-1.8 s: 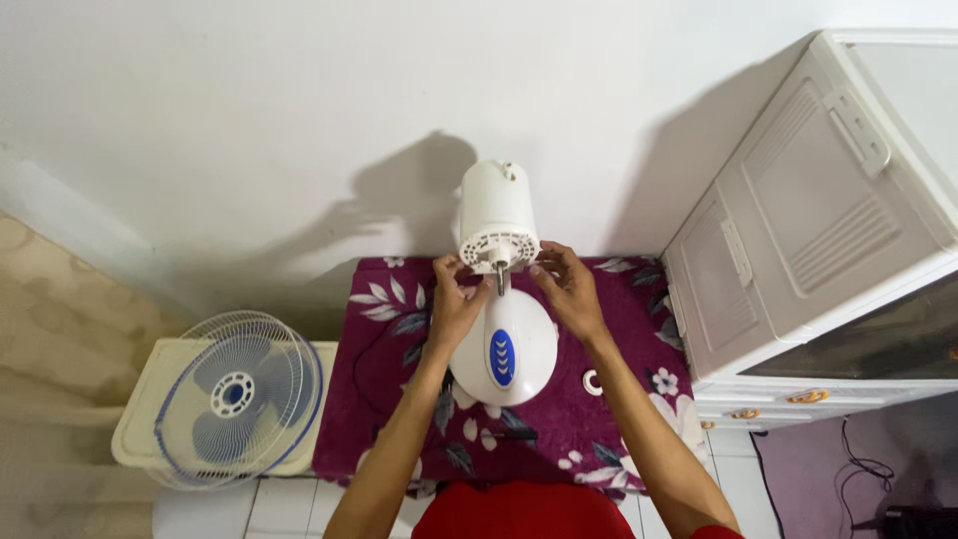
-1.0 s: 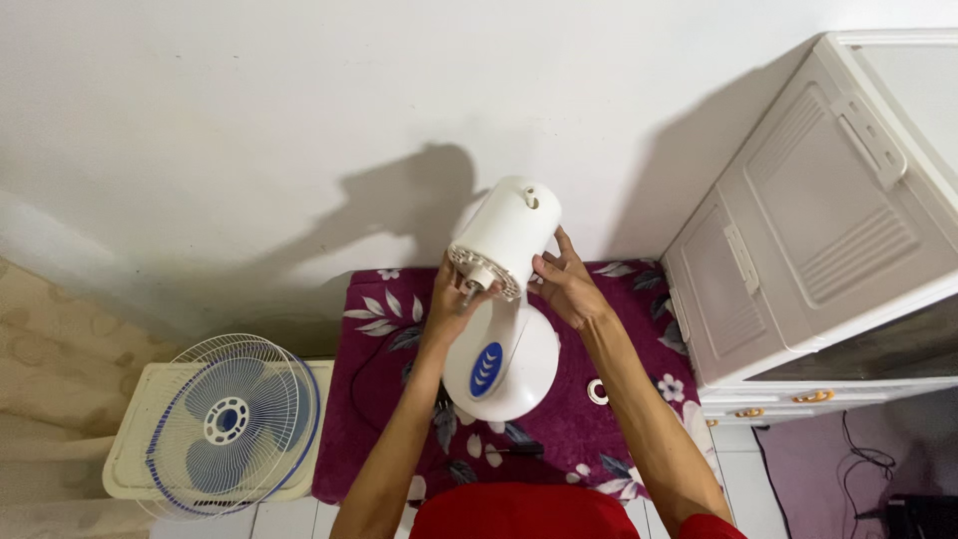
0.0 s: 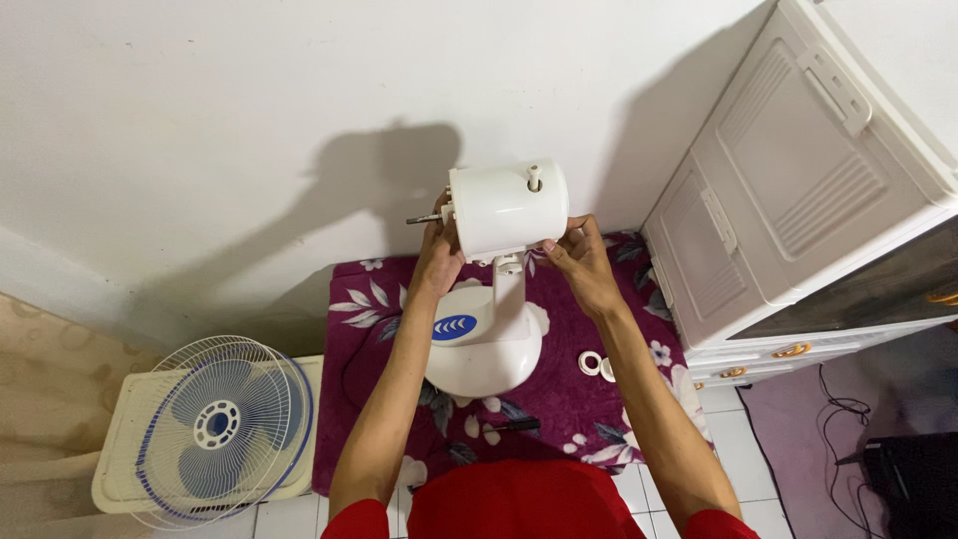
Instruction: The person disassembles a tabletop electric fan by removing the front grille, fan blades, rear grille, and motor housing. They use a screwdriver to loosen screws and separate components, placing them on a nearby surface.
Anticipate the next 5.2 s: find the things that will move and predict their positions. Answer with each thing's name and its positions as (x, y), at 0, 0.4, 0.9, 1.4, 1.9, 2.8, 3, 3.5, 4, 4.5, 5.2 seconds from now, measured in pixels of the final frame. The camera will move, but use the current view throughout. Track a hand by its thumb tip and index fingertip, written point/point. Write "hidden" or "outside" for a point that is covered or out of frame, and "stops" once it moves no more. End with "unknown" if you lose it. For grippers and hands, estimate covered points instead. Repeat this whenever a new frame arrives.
white table fan body with motor and base: (506, 279) (505, 288) (504, 301) (500, 305) (503, 304) (494, 288) (498, 279) (501, 271) (500, 284) (506, 298) (499, 292)
left hand: (448, 215)/(456, 195) (448, 228)/(455, 205) (445, 293)/(458, 266) (483, 294)/(478, 271) (491, 296)/(490, 278) (448, 259)/(443, 233) (457, 250)/(454, 227) (476, 246)/(474, 231) (477, 267)/(471, 254) (422, 267)/(415, 248) (509, 302)/(471, 270)
right hand: (546, 240)/(556, 227) (542, 256)/(556, 238) (545, 275)/(554, 251) (513, 302)/(529, 271) (503, 307)/(508, 283) (513, 237)/(559, 184) (518, 212)/(557, 163) (544, 191)/(548, 168) (540, 215)/(544, 194) (546, 249)/(550, 215) (512, 263)/(551, 207)

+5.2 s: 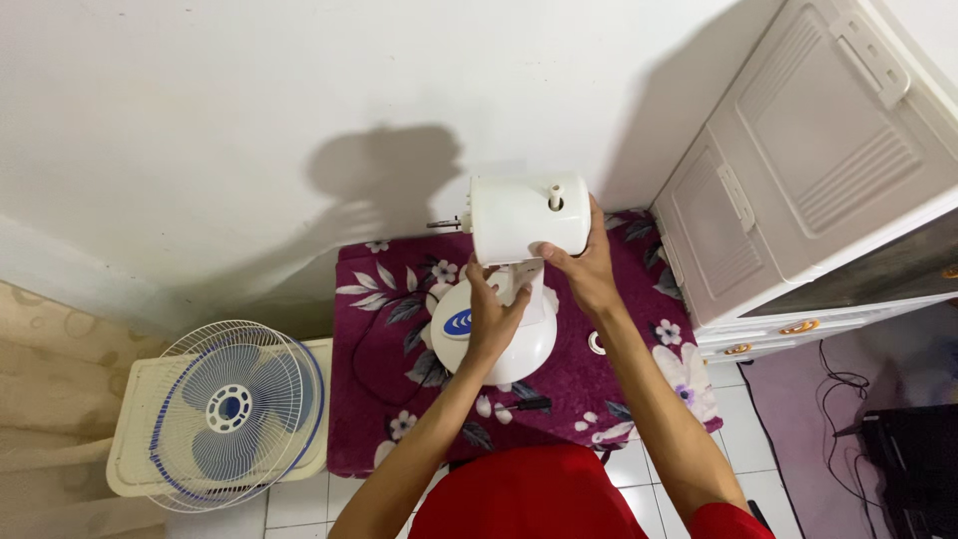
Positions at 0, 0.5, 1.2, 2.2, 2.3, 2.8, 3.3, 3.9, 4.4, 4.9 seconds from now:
white table fan body with motor and base: (519, 279) (522, 277) (491, 279) (479, 306) (485, 304) (487, 324) (497, 328) (490, 306) (481, 311) (482, 307)
left hand: (529, 289)/(489, 256) (562, 267)/(539, 244) (442, 268)/(443, 253) (424, 318)/(448, 325) (435, 319)/(458, 340) (550, 333)/(525, 313) (576, 332)/(549, 286) (541, 312)/(512, 261) (530, 302)/(491, 257) (530, 303)/(494, 262)
right hand: (537, 249)/(574, 191) (561, 265)/(588, 188) (600, 308)/(617, 277) (555, 316)/(560, 269) (555, 315)/(561, 268) (557, 306)/(558, 281) (575, 304)/(586, 290) (537, 320)/(575, 280) (528, 308)/(541, 271) (537, 309)/(546, 281)

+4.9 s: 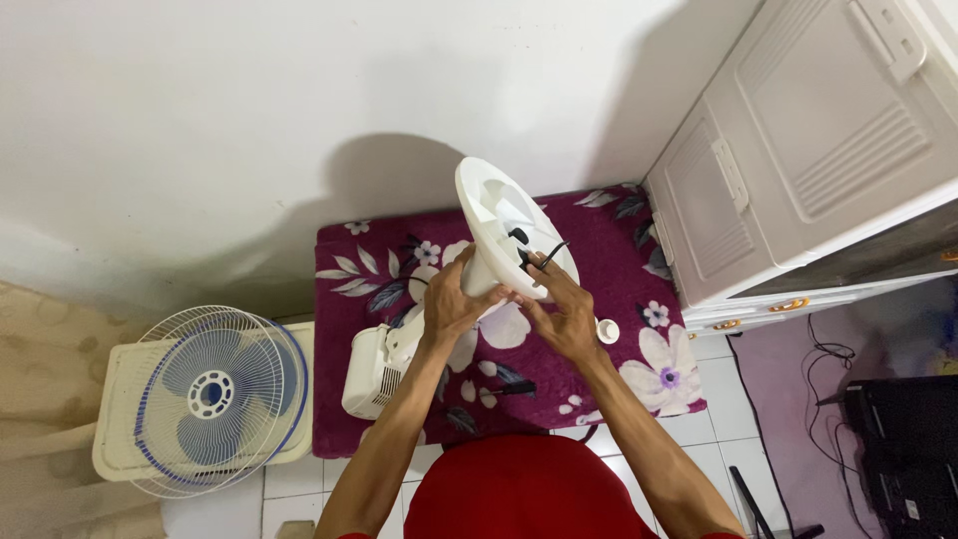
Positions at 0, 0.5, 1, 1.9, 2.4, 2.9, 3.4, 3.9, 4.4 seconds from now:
white table fan body with motor and base: (458, 298) (463, 305) (467, 311) (489, 331) (498, 327) (483, 313) (464, 320) stops
left hand: (509, 292)/(472, 249) (515, 322)/(482, 252) (518, 322)/(497, 254) (536, 332)/(522, 275) (546, 280)/(527, 268) (537, 266)/(508, 249) (547, 284)/(512, 244) (541, 297)/(505, 249) (541, 301)/(504, 249)
right hand: (515, 300)/(525, 270) (527, 301)/(539, 280) (555, 295)/(572, 271) (561, 283)/(575, 274) (569, 295)/(576, 288) (567, 294)/(566, 286) (562, 279)/(573, 266) (558, 299)/(557, 297) (560, 313)/(557, 317)

